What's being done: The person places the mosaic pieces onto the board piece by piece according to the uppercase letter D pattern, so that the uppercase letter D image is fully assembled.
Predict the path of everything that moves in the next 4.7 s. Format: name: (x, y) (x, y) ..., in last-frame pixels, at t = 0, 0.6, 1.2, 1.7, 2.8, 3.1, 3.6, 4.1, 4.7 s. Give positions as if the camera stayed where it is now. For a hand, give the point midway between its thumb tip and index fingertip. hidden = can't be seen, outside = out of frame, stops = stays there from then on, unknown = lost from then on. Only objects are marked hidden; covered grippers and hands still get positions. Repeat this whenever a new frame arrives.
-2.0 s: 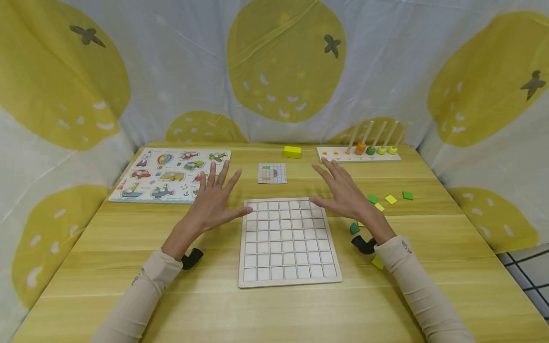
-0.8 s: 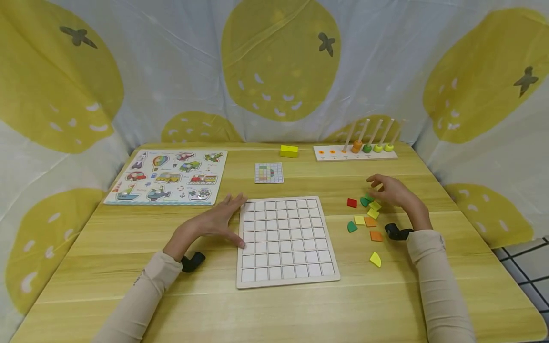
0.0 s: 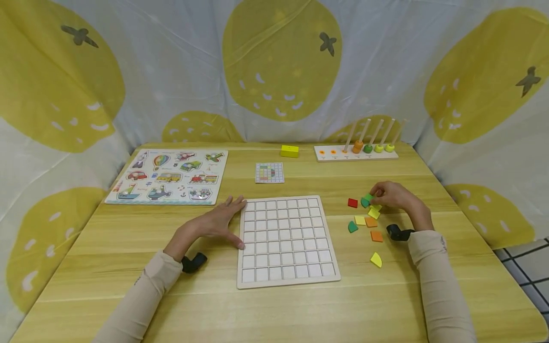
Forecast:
green square tile: (369, 197) (368, 194) (364, 191) (348, 182) (313, 183) (298, 188) (278, 197) (268, 207) (262, 212)
right hand: (365, 199) (365, 196) (360, 192) (343, 185) (308, 185) (294, 189) (273, 198) (263, 208) (258, 213)

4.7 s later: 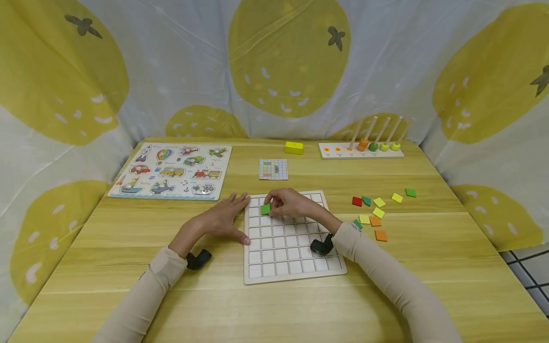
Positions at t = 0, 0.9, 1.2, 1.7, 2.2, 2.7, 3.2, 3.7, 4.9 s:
right hand: (262, 210) (260, 211) (262, 210) (312, 192) (381, 178) (410, 182) (410, 189) (408, 191) (400, 188)

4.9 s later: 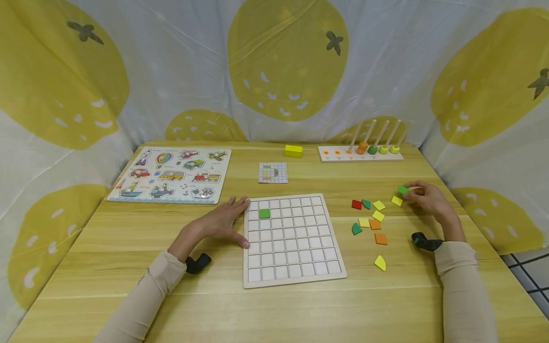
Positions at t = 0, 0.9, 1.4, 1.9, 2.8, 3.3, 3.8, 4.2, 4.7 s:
green square tile: (402, 190) (364, 178) (347, 179) (328, 183) (297, 195) (285, 198) (279, 204) (278, 207) (275, 211)
right hand: (399, 190) (361, 179) (343, 182) (324, 185) (294, 196) (282, 199) (275, 206) (274, 208) (272, 212)

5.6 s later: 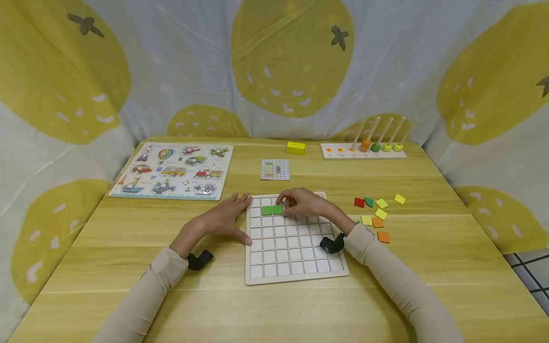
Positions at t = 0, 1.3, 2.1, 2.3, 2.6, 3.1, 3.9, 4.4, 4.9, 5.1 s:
yellow square tile: (400, 199) (400, 199) (400, 199) (400, 199) (399, 198) (400, 199) (391, 192) (375, 190) (354, 188) (348, 189)
right hand: (273, 210) (336, 187) (386, 185) (392, 189) (396, 195) (396, 200) (388, 193) (372, 190) (352, 190) (345, 191)

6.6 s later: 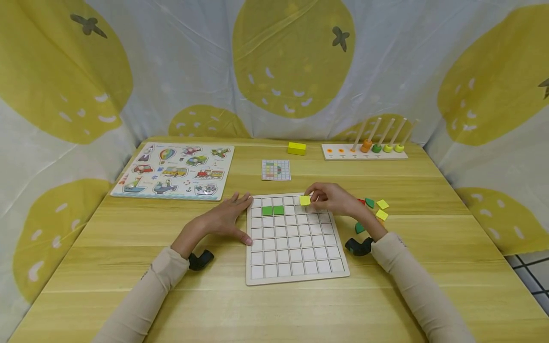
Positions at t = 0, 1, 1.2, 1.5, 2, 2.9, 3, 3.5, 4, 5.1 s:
yellow square tile: (305, 200) (291, 208) stops
right hand: (302, 202) (287, 210) (287, 210) (286, 210) (286, 211) (304, 204) (307, 202) (324, 199) (336, 198) (366, 200)

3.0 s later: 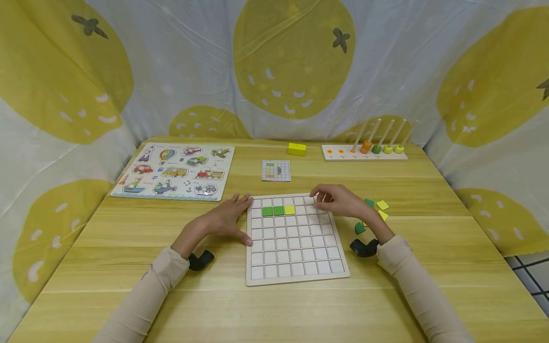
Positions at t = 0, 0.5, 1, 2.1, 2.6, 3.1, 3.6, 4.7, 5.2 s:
dark green quarter-circle tile: (370, 202) (370, 202) (370, 202) (370, 202) (370, 202) (368, 200) (369, 197) (354, 192) (345, 193)
right hand: (307, 203) (324, 200) (336, 198) (366, 200) (364, 205) (365, 202) (368, 195) (352, 194) (338, 190)

